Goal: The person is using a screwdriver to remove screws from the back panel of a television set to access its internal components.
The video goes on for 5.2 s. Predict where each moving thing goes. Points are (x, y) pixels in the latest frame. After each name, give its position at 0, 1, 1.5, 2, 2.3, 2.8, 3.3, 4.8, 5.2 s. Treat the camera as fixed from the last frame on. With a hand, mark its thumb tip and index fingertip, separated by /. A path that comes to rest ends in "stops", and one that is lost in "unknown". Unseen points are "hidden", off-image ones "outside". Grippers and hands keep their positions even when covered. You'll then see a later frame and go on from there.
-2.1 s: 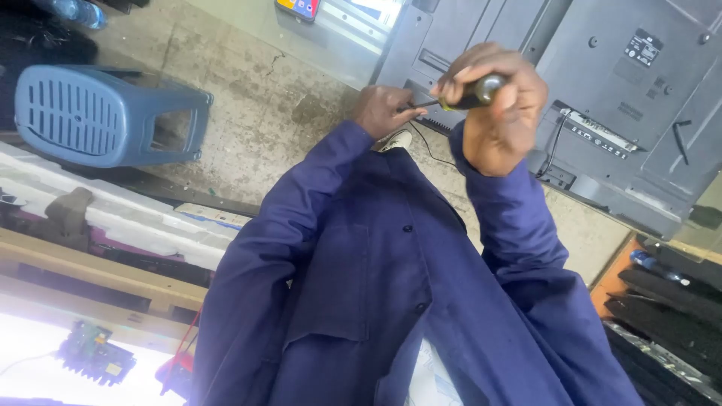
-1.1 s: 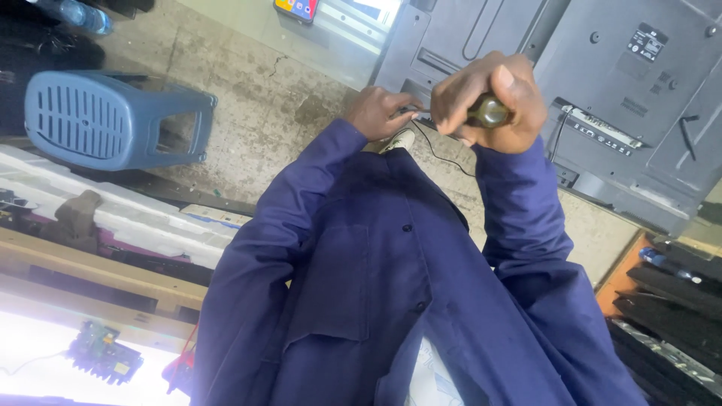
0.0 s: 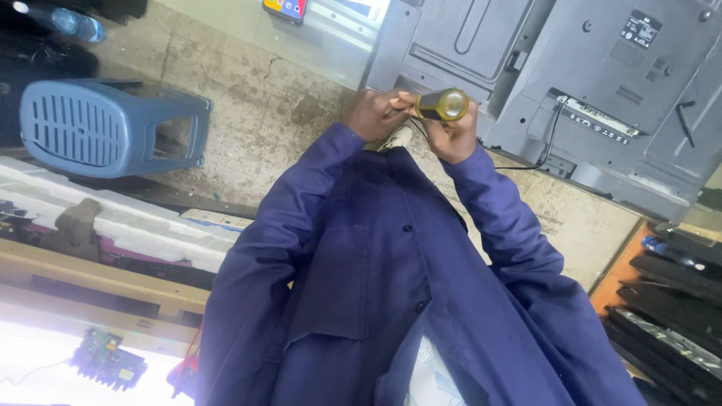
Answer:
long screwdriver with black and yellow handle: (426, 106) (490, 116) (591, 153) (595, 180) (594, 178) (592, 180) (590, 184) (570, 173) (536, 176)
left hand: (418, 110)/(403, 108) (374, 113)/(385, 123) (390, 123)/(394, 131) (378, 142)/(380, 150) (376, 147)/(373, 152) (379, 149)/(376, 151) (379, 151)/(379, 150) (511, 157)/(504, 151) (492, 159)/(483, 153)
right hand: (401, 106)/(401, 103) (441, 119)/(438, 110) (508, 140)/(513, 129) (555, 160)/(555, 156) (563, 164)/(557, 155) (565, 163)/(558, 158) (566, 166)/(559, 160) (587, 195)/(678, 180) (588, 197)/(586, 175)

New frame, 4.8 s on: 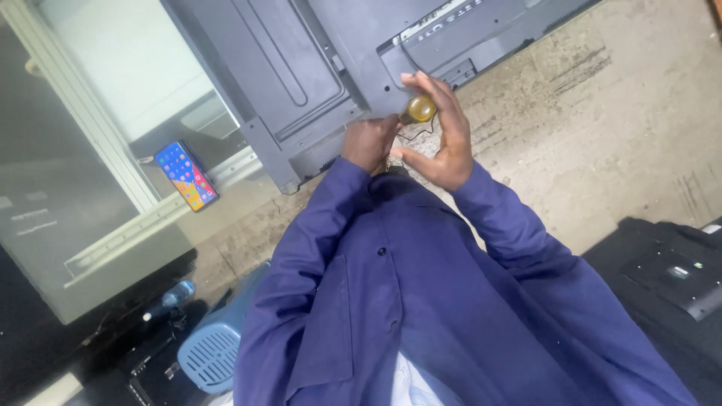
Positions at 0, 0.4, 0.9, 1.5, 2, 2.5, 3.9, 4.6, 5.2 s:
long screwdriver with black and yellow handle: (416, 111) (401, 138) (417, 126) (411, 119) (390, 115) (398, 120) (390, 103) (422, 113) (418, 109)
left hand: (400, 126)/(390, 130) (391, 142)/(383, 145) (341, 187)/(351, 184) (318, 203)/(330, 203) (320, 203)/(330, 204) (317, 205)/(329, 206) (322, 204)/(333, 204) stops
right hand: (390, 149)/(421, 73) (384, 156)/(378, 135) (413, 110)/(405, 144) (418, 93)/(404, 132) (429, 94)/(410, 86) (443, 102)/(434, 78) (412, 102)/(412, 79) (429, 75)/(399, 118) (379, 105)/(386, 79)

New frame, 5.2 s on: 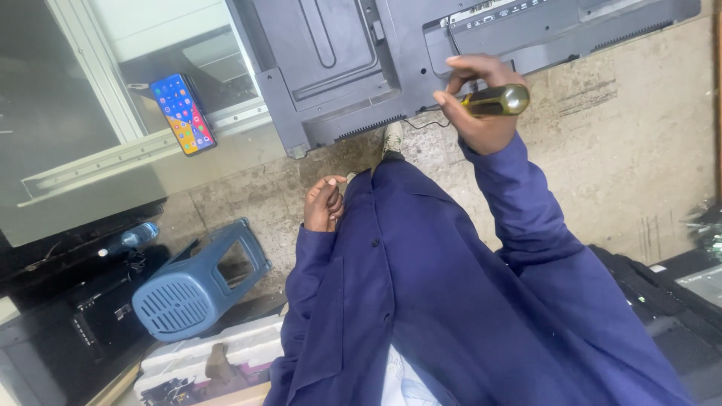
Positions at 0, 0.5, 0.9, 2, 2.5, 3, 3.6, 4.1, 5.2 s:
long screwdriver with black and yellow handle: (474, 104) (468, 92) (468, 101) (476, 91) (470, 96) (477, 95) (571, 171) (606, 242) outside
left hand: (333, 179)/(344, 182) (335, 180)/(347, 182) (338, 184)/(347, 182) (337, 181)/(348, 185) (336, 182)/(347, 185) (336, 183)/(347, 185) (360, 165)/(377, 168) (379, 169)/(387, 184) (472, 139)/(473, 159)
right hand: (433, 89)/(450, 63) (437, 92)/(457, 102) (442, 108)/(451, 113) (436, 89)/(457, 100) (440, 105)/(436, 104) (450, 108)/(444, 104) (469, 164)/(462, 165) (501, 209)/(494, 206) outside

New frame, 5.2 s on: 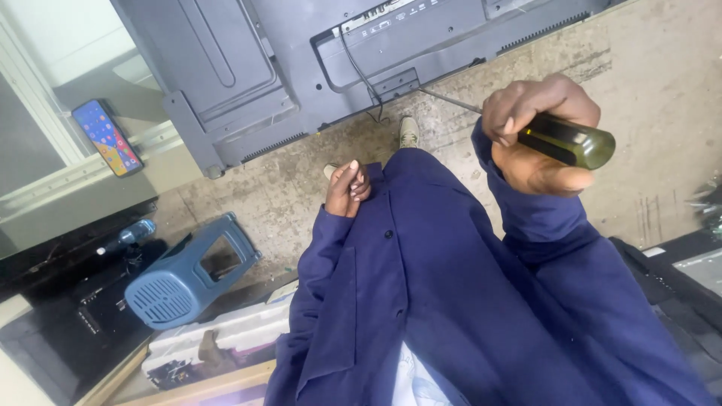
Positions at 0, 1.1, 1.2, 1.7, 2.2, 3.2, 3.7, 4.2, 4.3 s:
long screwdriver with black and yellow handle: (528, 130) (686, 74) (677, 66) (645, 52) (614, 71) (664, 59) (645, 97) (608, 65) (599, 56)
left hand: (355, 163)/(359, 183) (400, 162)/(404, 149) (400, 163)/(404, 150) (403, 161)/(405, 154) (398, 163)/(404, 153) (394, 154)/(400, 145) (395, 148)/(403, 142) (394, 144)/(400, 128) (396, 148)/(400, 127)
right hand: (583, 186)/(514, 122) outside/(656, 72) outside/(640, 67) (696, 90)/(596, 57) (661, 108)/(591, 66) outside/(668, 53) (701, 131)/(670, 88) (663, 57)/(570, 89) (620, 94)/(598, 55)

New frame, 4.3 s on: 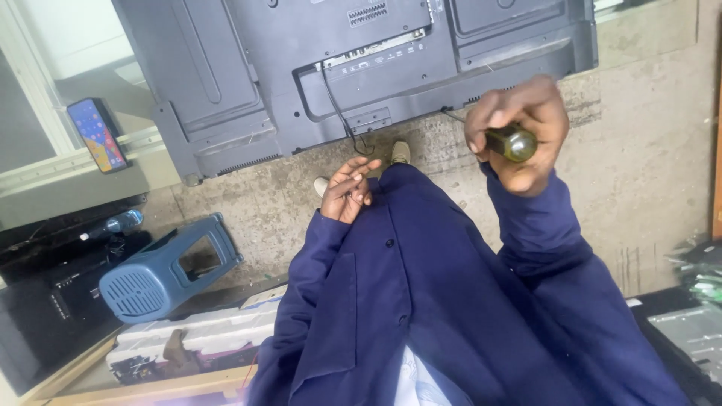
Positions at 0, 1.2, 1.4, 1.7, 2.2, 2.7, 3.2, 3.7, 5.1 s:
long screwdriver with black and yellow handle: (496, 138) (472, 142) (510, 164) (467, 127) (506, 128) (494, 153) (501, 136) (495, 124) (680, 231)
bunch of small dark screws: hidden (337, 170) (332, 164) (308, 149) hidden hidden hidden hidden hidden
left hand: (360, 179)/(365, 160) (281, 147)/(339, 106) (275, 140)/(335, 98) (263, 119)/(315, 92) (275, 112)/(288, 119) (288, 112)/(294, 120) (295, 109)/(301, 117) (335, 94)/(341, 100) (434, 111)/(433, 132)
right hand: (509, 174)/(499, 136) (545, 162)/(535, 129) (566, 128)/(496, 163) (574, 112)/(502, 143) (457, 98)/(468, 122) (453, 130)/(446, 124) (456, 109)/(463, 123) (456, 95)/(469, 114) (565, 163)/(551, 161)

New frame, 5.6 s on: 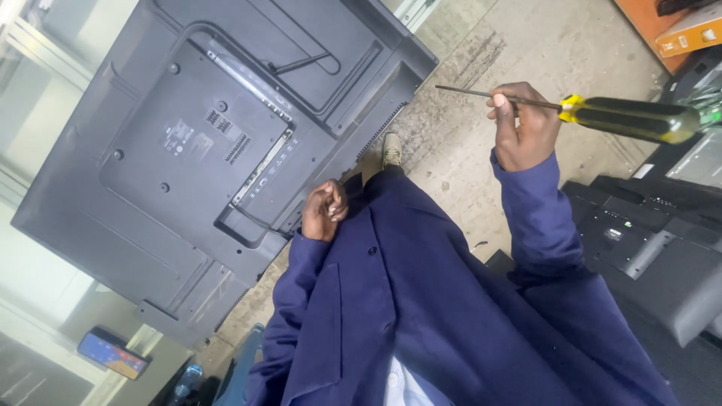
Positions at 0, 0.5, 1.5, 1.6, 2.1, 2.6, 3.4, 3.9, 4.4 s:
long screwdriver with black and yellow handle: (570, 108) (523, 72) (543, 37) (542, 38) outside (538, 5) (547, 11) (513, 15) outside
left hand: (333, 187)/(342, 200) (350, 174)/(361, 181) (355, 183)/(362, 173) (356, 184)/(362, 173) (355, 183)/(361, 174) (348, 190)/(354, 179) stops
right hand: (502, 91)/(492, 94) (479, 65)/(472, 81) (501, 33)/(492, 44) (500, 34)/(491, 46) outside (543, 12)/(504, 9) outside/(528, 13) (471, 16)/(484, 33) (479, 7)/(509, 44)

